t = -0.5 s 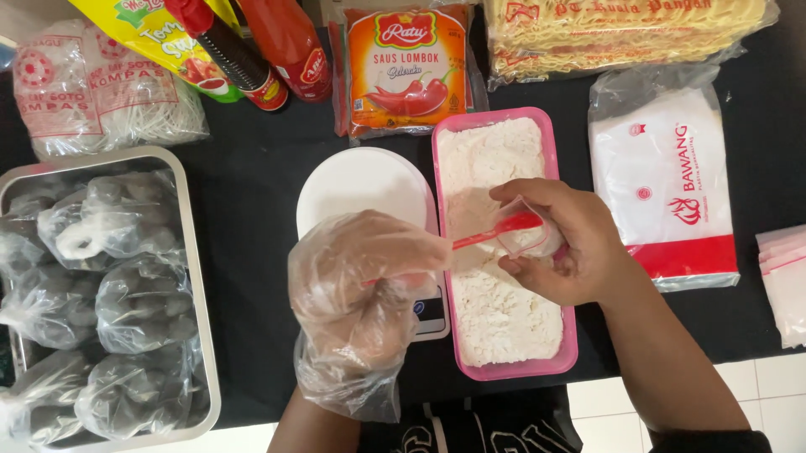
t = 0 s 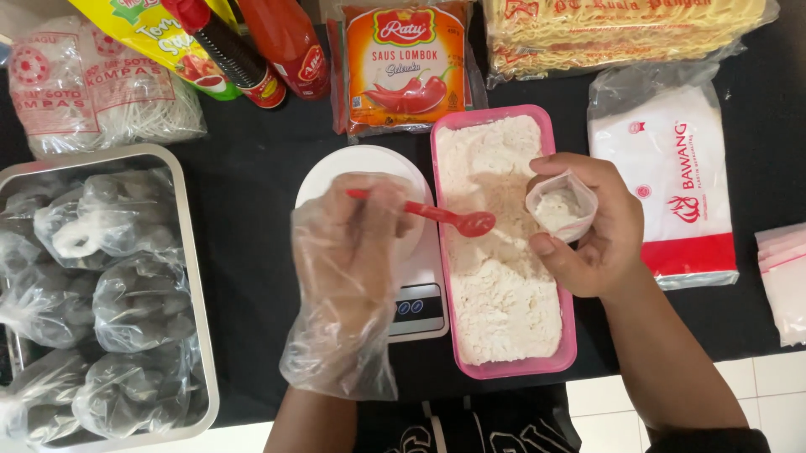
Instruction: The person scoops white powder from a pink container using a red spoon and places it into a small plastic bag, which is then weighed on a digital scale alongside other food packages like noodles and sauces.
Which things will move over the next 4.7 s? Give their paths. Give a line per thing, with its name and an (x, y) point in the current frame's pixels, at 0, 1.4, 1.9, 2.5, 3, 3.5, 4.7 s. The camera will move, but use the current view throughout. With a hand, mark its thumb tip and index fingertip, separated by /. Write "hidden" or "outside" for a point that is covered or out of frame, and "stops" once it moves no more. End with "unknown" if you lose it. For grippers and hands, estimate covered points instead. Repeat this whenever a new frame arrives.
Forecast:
red plastic spoon: (422, 210) (410, 216) (485, 252) (485, 255) (478, 250) (387, 224) (403, 223)
small plastic bag of white powder: (560, 209) (530, 227) (529, 222) (529, 221) (534, 224) (536, 215) (532, 223)
left hand: (389, 182)/(410, 195) (346, 202)/(370, 207) (474, 305)/(474, 274) (474, 290)/(479, 269) (444, 271)/(464, 254) (289, 231)/(320, 222) (364, 173)/(377, 196)
right hand: (537, 236)/(544, 168) (496, 251)/(502, 188) (498, 249)/(504, 187) (500, 250)/(507, 182) (501, 246)/(506, 188) (515, 236)/(522, 176) (513, 246)/(514, 185)

